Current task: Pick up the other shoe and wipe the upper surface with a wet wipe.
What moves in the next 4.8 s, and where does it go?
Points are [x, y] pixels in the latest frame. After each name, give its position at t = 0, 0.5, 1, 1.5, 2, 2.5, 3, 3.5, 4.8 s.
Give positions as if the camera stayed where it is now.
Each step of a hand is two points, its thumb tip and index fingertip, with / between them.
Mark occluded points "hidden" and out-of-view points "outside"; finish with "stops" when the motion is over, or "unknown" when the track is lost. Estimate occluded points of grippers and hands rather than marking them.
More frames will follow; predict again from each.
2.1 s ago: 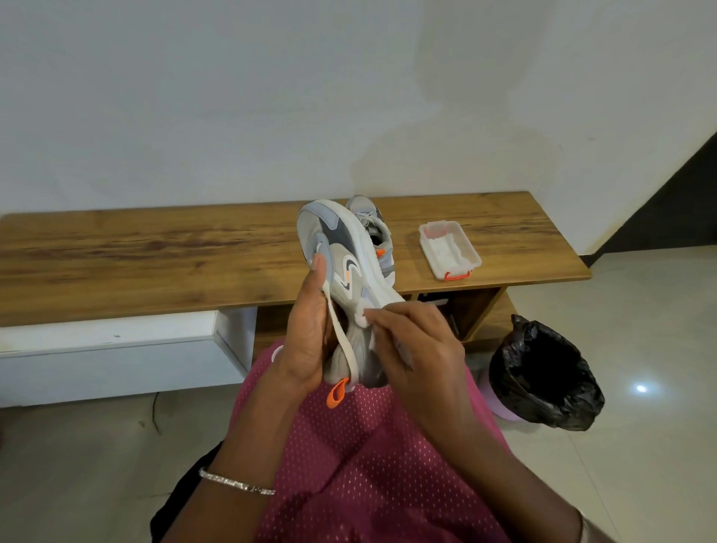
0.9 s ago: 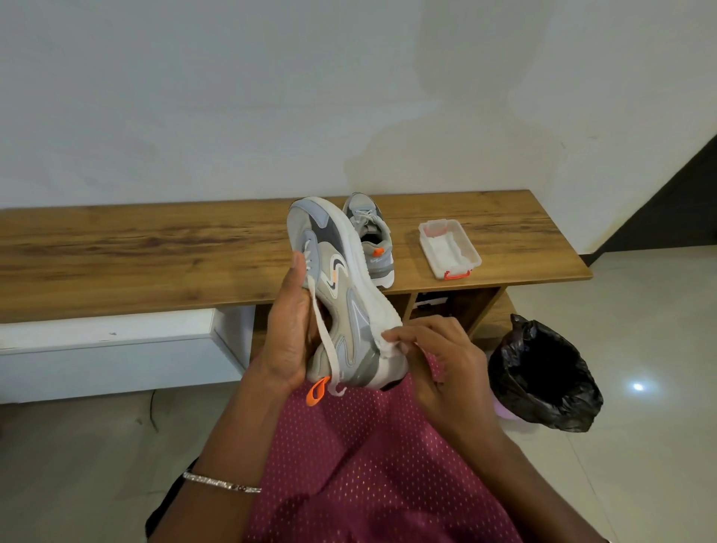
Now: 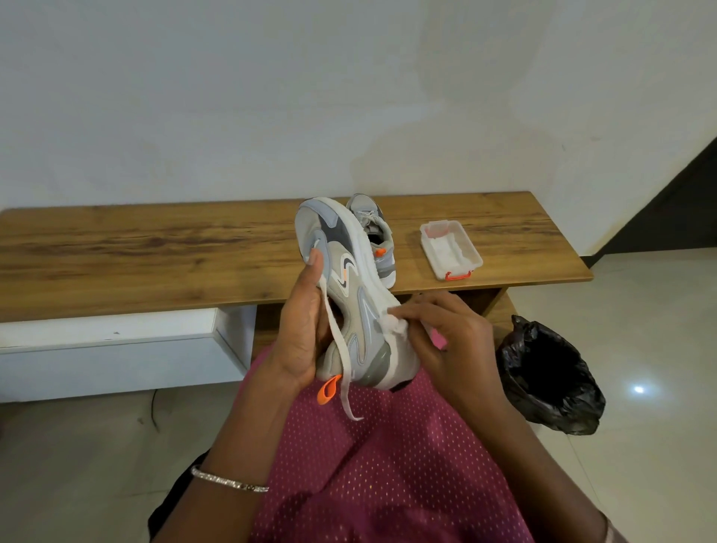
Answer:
grey and white sneaker: [352, 293] [341, 291] [349, 293] [345, 294] [342, 296] [344, 303] [345, 303] [349, 302] [336, 297]
white wet wipe: [393, 324] [375, 351] [347, 331] [338, 323] [348, 329] [369, 339] [376, 347] [388, 327] [359, 353]
left hand: [323, 251]/[362, 253] [309, 243]/[349, 246] [319, 249]/[365, 260] [318, 252]/[370, 275] [321, 252]/[365, 273] [327, 258]/[360, 265] [319, 256]/[349, 261] [307, 249]/[344, 251] [298, 250]/[332, 251]
right hand: [406, 323]/[394, 309] [390, 356]/[378, 343] [361, 340]/[349, 329] [358, 337]/[345, 322] [368, 334]/[355, 320] [384, 344]/[375, 330] [394, 356]/[381, 341] [410, 337]/[393, 324] [372, 354]/[359, 345]

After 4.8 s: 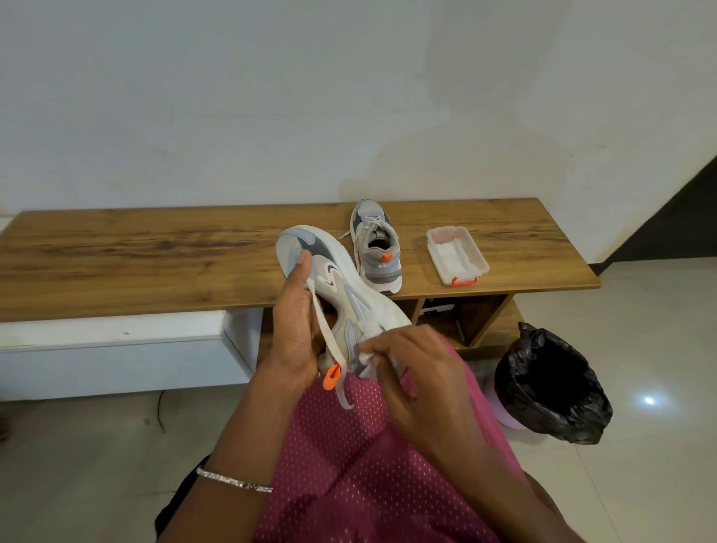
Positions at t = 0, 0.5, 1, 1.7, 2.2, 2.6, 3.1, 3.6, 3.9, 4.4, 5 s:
grey and white sneaker: [344, 300] [350, 298] [352, 293] [356, 299] [370, 301] [382, 293] [370, 277] [361, 278] [367, 287] [361, 284] [363, 294]
white wet wipe: [366, 356] [365, 330] [376, 329] [389, 368] [445, 261] [444, 250] [352, 283] [371, 316] [405, 273] [401, 293] [401, 286]
left hand: [307, 253]/[340, 255] [316, 252]/[364, 262] [337, 252]/[381, 270] [314, 234]/[355, 275] [349, 243]/[398, 290] [356, 236]/[401, 265] [335, 233]/[378, 262] [340, 226]/[377, 250] [348, 244]/[373, 250] [345, 238]/[359, 250] [343, 247]/[374, 256]
right hand: [379, 358]/[366, 349] [377, 332]/[366, 323] [363, 328]/[359, 316] [353, 351]/[369, 342] [412, 240]/[418, 244] [414, 235]/[424, 235] [372, 325]/[355, 297] [390, 329]/[376, 294] [418, 277]/[404, 267] [421, 301]/[403, 278] [418, 297]/[408, 281]

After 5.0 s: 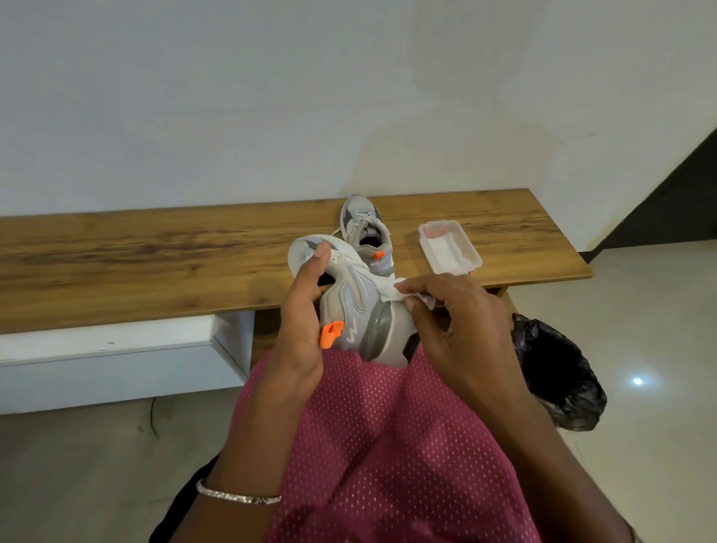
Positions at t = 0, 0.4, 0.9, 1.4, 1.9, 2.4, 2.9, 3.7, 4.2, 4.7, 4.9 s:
grey and white sneaker: [355, 300] [357, 310] [342, 311] [335, 306] [339, 299] [356, 315] [364, 325] [381, 267] [370, 282] [362, 292] [372, 304]
white wet wipe: [394, 290] [390, 282] [382, 303] [355, 331] [353, 303] [355, 284] [369, 273] [384, 191] [361, 225] [364, 260] [378, 232]
left hand: [332, 251]/[365, 260] [349, 265]/[366, 272] [321, 252]/[349, 267] [321, 257]/[343, 269] [335, 254]/[344, 274] [340, 262]/[368, 277] [331, 247]/[390, 280] [336, 171]/[419, 245] [323, 166]/[421, 255] [305, 168]/[416, 237] [306, 181]/[405, 260]
right hand: [412, 300]/[402, 285] [404, 282]/[395, 275] [405, 308]/[393, 287] [376, 342]/[370, 322] [369, 311]/[362, 300] [379, 289]/[372, 274] [386, 275]/[383, 260] [406, 205]/[394, 190] [385, 235]/[375, 220] [384, 271]/[378, 249] [396, 241]/[385, 226]

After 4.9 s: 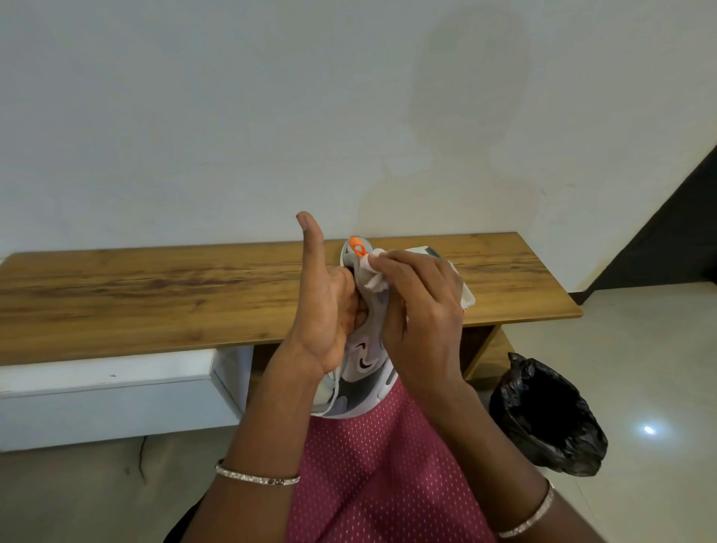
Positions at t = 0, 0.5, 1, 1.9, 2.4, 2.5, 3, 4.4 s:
grey and white sneaker: [367, 334] [365, 342] [357, 342] [357, 347] [354, 353] [357, 357] [355, 351] [367, 322]
white wet wipe: [373, 270] [365, 278] [363, 318] [366, 284] [364, 323] [365, 295] [367, 344] [381, 293]
left hand: [311, 226]/[397, 295] [294, 216]/[397, 260] [283, 220]/[384, 258] [297, 222]/[379, 267] [282, 226]/[367, 265] [288, 226]/[371, 266] [287, 229]/[364, 268] [344, 237]/[381, 271]
right hand: [389, 277]/[380, 265] [386, 286]/[377, 268] [374, 332]/[370, 314] [376, 296]/[378, 274] [371, 333]/[371, 312] [377, 306]/[375, 287] [385, 351]/[383, 328] [398, 292]/[386, 269]

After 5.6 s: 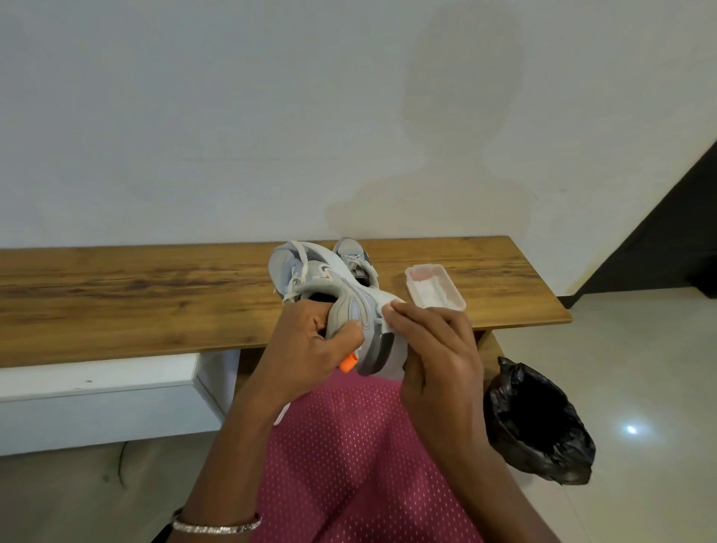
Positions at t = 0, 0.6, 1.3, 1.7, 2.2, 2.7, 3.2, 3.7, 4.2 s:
grey and white sneaker: [347, 305] [359, 323] [352, 331] [346, 333] [347, 340] [314, 341] [326, 340] [339, 353] [338, 351]
white wet wipe: [388, 311] [390, 291] [396, 295] [392, 291] [381, 286] [375, 331] [360, 278] [361, 284] [360, 350]
left hand: [362, 321]/[341, 352] [338, 300]/[326, 336] [332, 285]/[309, 315] [321, 281]/[301, 306] [327, 278]/[317, 303] [303, 249]/[307, 277] [313, 266]/[331, 260] [319, 268]/[327, 266] [313, 267]/[319, 264]
right hand: [402, 331]/[395, 308] [421, 299]/[393, 285] [422, 299]/[395, 287] [399, 300]/[375, 289] [407, 285]/[378, 282] [378, 356]/[365, 342] [377, 288]/[370, 272] [378, 297]/[370, 283] [370, 349]/[361, 332]

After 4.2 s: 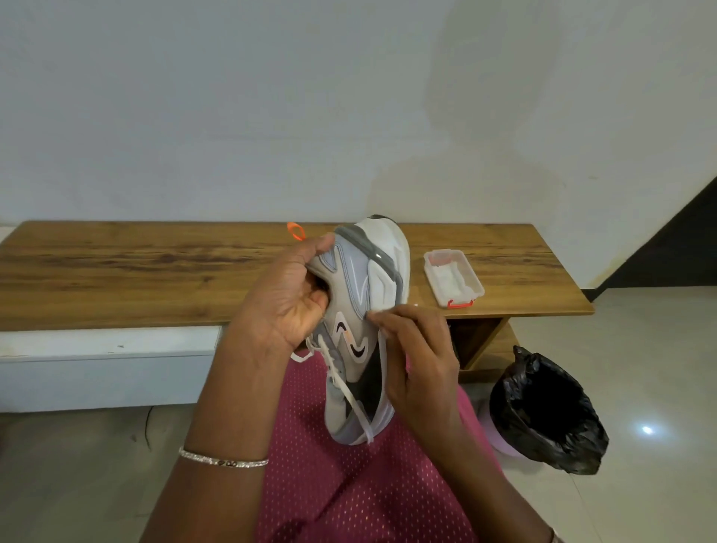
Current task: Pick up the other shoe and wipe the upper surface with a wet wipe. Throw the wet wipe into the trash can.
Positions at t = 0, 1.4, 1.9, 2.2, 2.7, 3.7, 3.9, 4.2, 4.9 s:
grey and white sneaker: [358, 325] [370, 318] [362, 316] [355, 313] [360, 300] [341, 278] [318, 255] [309, 238] [331, 248]
white wet wipe: [381, 325] [394, 236] [409, 269] [401, 287] [393, 252] [391, 289] [411, 292] [404, 304] [397, 294]
left hand: [338, 241]/[343, 240] [344, 222]/[377, 245] [351, 238]/[363, 247] [334, 233]/[344, 237] [364, 240]/[383, 254] [363, 325]/[341, 327] [334, 306]/[315, 309] [321, 282]/[317, 278] [335, 278]/[338, 266]
right hand: [391, 324]/[382, 308] [425, 247]/[413, 236] [423, 285]/[427, 265] [407, 309]/[407, 297] [409, 255]/[406, 242] [400, 282]/[390, 274] [418, 282]/[411, 272] [407, 296]/[404, 287] [403, 292]/[399, 285]

